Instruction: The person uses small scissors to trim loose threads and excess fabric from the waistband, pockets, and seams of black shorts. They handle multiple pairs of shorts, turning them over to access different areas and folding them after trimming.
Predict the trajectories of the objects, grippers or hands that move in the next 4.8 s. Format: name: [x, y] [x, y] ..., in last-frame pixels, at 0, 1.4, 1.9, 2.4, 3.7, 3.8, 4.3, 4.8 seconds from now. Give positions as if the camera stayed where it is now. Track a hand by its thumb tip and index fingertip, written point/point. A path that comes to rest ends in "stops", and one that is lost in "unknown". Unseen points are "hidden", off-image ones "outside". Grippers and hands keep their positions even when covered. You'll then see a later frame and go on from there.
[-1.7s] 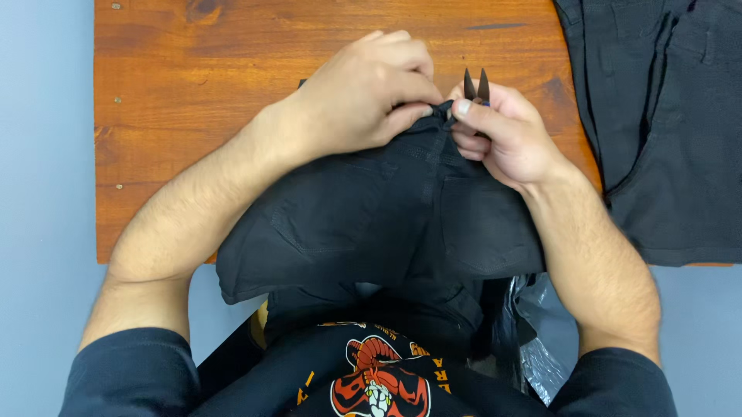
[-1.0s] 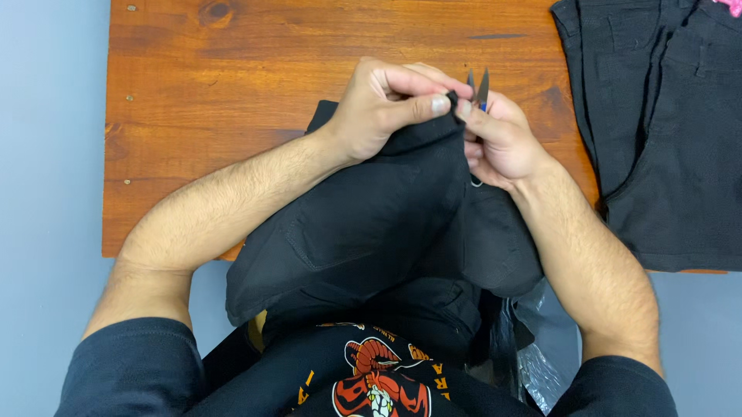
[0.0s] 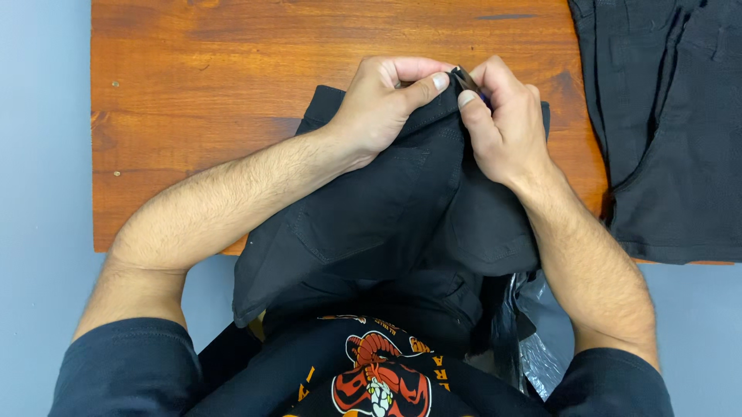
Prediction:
black denim shorts: [388, 203] [390, 201] [396, 188] [405, 206] [398, 182] [396, 182] [394, 197] [388, 105]
small blue-handled thread scissors: [471, 85] [475, 85] [488, 106] [507, 136] [514, 111] [512, 114] [550, 175] [499, 230]
left hand: [448, 79]/[460, 71] [449, 84]/[462, 76] [395, 96]/[410, 96] [513, 140]/[543, 72] [196, 70]/[143, 28] [172, 72]/[134, 49] [270, 154]/[245, 180] [207, 43]/[203, 21]
right hand: [464, 93]/[473, 102] [470, 88]/[478, 103] [471, 117]/[492, 119] [485, 163]/[516, 147] [491, 143]/[526, 121] [489, 145]/[523, 123] [507, 192]/[565, 189] outside/[664, 4]

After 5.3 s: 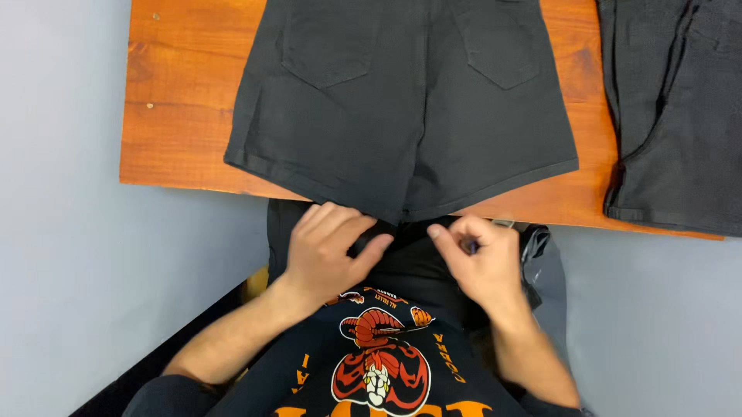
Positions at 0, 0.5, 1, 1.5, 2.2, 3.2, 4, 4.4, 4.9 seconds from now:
black denim shorts: [412, 87] [416, 84] [411, 91] [418, 91] [415, 91] [423, 99] [430, 109] stops
small blue-handled thread scissors: [470, 244] [461, 218] [471, 240] [447, 222] [433, 245] [468, 201] [465, 202] [469, 204] [449, 190]
left hand: [388, 233]/[372, 225] [369, 184]/[376, 199] [370, 188]/[372, 211] [380, 190]/[380, 211] [367, 162]/[375, 163] [385, 124]/[382, 152] [421, 179]/[429, 192] [418, 175]/[427, 180] [403, 155]/[420, 161]
right hand: [435, 227]/[450, 243] [432, 196]/[439, 188] [441, 203]/[447, 193] [410, 204]/[412, 207] [394, 230]/[398, 223] [436, 191]/[433, 178] [418, 180]/[443, 199] [427, 183]/[430, 177] [445, 192]/[450, 163]

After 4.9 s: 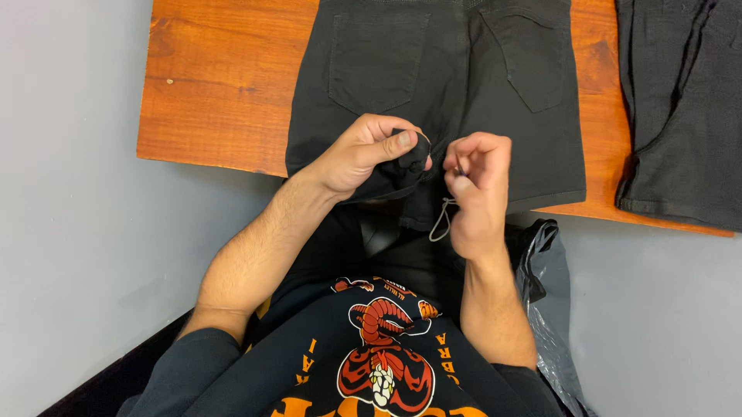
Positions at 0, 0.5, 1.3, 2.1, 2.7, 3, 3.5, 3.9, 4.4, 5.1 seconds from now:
black denim shorts: [443, 88] [442, 88] [419, 88] [410, 88] [412, 101] [419, 102] [421, 107] [431, 106] stops
small blue-handled thread scissors: [459, 174] [443, 164] [471, 197] [453, 216] [466, 221] [508, 180] [509, 171] [476, 181] [461, 183] [466, 190]
left hand: [415, 137]/[432, 145] [412, 139]/[429, 146] [339, 127]/[342, 154] [364, 231]/[361, 226] [394, 190]/[410, 181] [407, 175]/[417, 160] [413, 185]/[426, 189] [421, 167]/[434, 171] [423, 174]/[440, 180] [421, 175]/[437, 183]
right hand: [456, 176]/[462, 147] [438, 164]/[439, 154] [430, 192]/[452, 170] [442, 209]/[434, 190] [418, 207]/[427, 188] [466, 165]/[460, 166] [465, 159]/[466, 169] [434, 174]/[452, 159] [454, 192]/[449, 169] [457, 189]/[453, 179]

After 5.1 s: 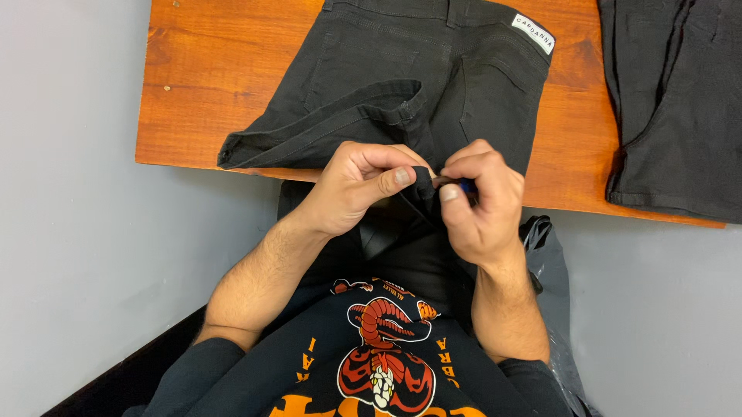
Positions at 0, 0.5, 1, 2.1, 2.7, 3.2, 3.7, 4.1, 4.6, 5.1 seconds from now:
black denim shorts: [423, 107] [418, 109] [418, 117] [422, 125] [422, 125] [422, 125] [422, 125] [422, 125] [414, 126] [422, 138]
small blue-handled thread scissors: [458, 184] [474, 212] [503, 234] [519, 160] [522, 164] [521, 161] [521, 162] [522, 161] [540, 167] [518, 174]
left hand: [414, 170]/[430, 178] [421, 221]/[415, 214] [419, 272]/[411, 281] [338, 139]/[340, 130] [398, 76]/[396, 65] outside/[367, 2] [406, 62]/[397, 72] [287, 9]/[284, 30] [209, 188]/[219, 194] [341, 216]/[335, 222]
right hand: [449, 183]/[446, 174] [426, 211]/[432, 181] [455, 220]/[475, 241] [500, 148]/[525, 127] [511, 148]/[526, 128] [509, 150]/[525, 129] [506, 151]/[523, 129] [507, 154]/[524, 133] [511, 152]/[526, 127] [417, 125]/[418, 111]

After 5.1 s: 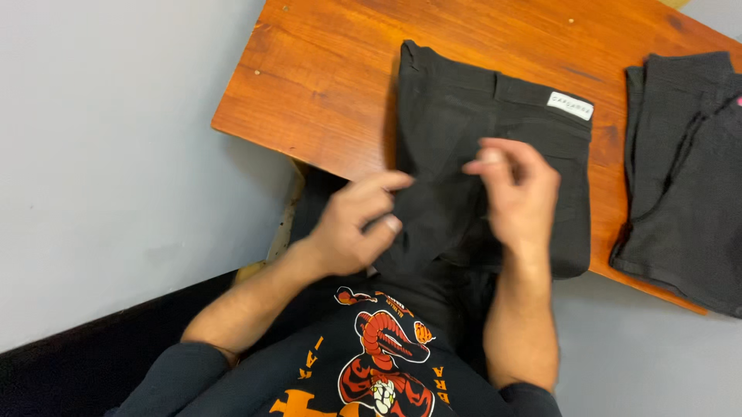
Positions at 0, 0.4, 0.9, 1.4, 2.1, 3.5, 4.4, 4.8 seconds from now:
black denim shorts: [481, 168] [485, 197] [599, 256] [479, 130] stops
small blue-handled thread scissors: [552, 218] [537, 219] [588, 195] [633, 174] [493, 35] [501, 47] [550, 65] [513, 87]
left hand: [398, 220]/[387, 224] [358, 208]/[382, 214] [444, 195]/[446, 154] [387, 29]/[396, 11] [427, 101]/[429, 82] outside [429, 54]/[420, 47] [474, 85]/[473, 80]
right hand: [476, 156]/[478, 145] [505, 223]/[509, 180] [706, 235]/[718, 196] [612, 162]/[615, 142] [462, 45]/[482, 30] [477, 39]/[481, 45] [506, 66]/[523, 76] [502, 115]/[516, 114]

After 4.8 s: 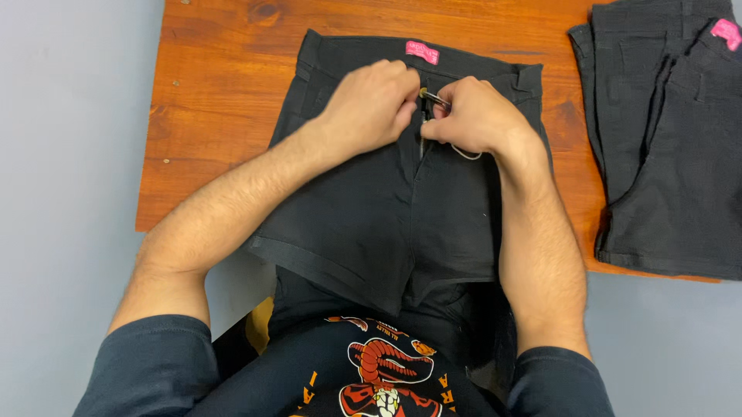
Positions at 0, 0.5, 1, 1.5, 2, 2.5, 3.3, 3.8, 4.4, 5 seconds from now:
black denim shorts: [406, 168] [407, 172] [409, 177] [410, 180] [413, 170] [413, 171] [415, 173] [418, 167] [422, 171] [433, 127]
small blue-handled thread scissors: [439, 102] [460, 91] [460, 90] [462, 88] [479, 74] [465, 142] [444, 243] [449, 242] [461, 201] [503, 153]
left hand: [403, 104]/[400, 100] [430, 151]/[425, 123] [430, 126]/[419, 126] [419, 158]/[410, 160] [428, 129]/[421, 128] [419, 148]/[417, 146] [413, 161]/[414, 158] [421, 180]/[415, 178] [397, 177]/[380, 126] [343, 160]/[343, 113]
right hand: [437, 133]/[450, 131] [447, 125]/[452, 107] [438, 114]/[451, 111] [433, 109]/[453, 109] [446, 99]/[470, 95] [414, 222]/[437, 230] [418, 226]/[449, 248] [427, 220]/[456, 246] [446, 196]/[456, 182] [488, 143]/[484, 140]

